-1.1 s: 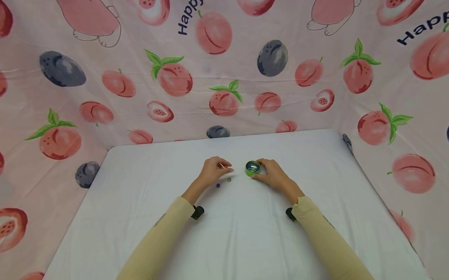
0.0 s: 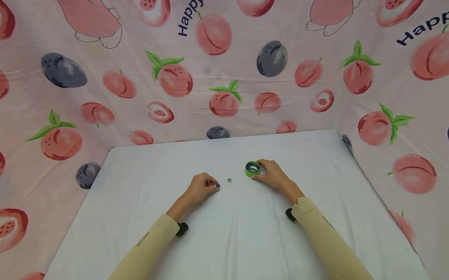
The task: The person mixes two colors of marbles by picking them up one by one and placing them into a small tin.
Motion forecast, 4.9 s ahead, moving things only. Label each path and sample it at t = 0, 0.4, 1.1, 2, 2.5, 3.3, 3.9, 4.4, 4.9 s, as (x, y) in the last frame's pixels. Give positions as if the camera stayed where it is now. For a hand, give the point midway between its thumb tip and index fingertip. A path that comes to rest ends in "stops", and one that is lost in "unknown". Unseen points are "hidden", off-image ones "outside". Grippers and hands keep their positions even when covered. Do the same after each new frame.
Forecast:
blue marble: (218, 185) (218, 184) (228, 175) (243, 165) (247, 167) hidden hidden hidden hidden
left hand: (211, 186) (212, 184) (221, 175) (236, 166) (240, 167) (232, 167) (222, 178) (222, 181) (223, 176)

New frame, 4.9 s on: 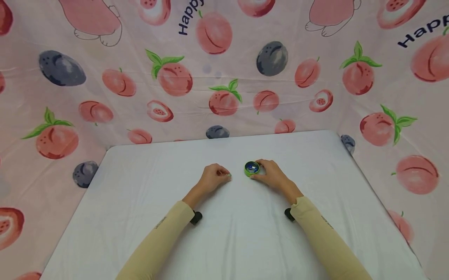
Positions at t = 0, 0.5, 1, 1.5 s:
greenish clear marble: (229, 175) (235, 170) (244, 164) (249, 167)
left hand: (222, 175) (227, 170) (236, 165) (240, 166)

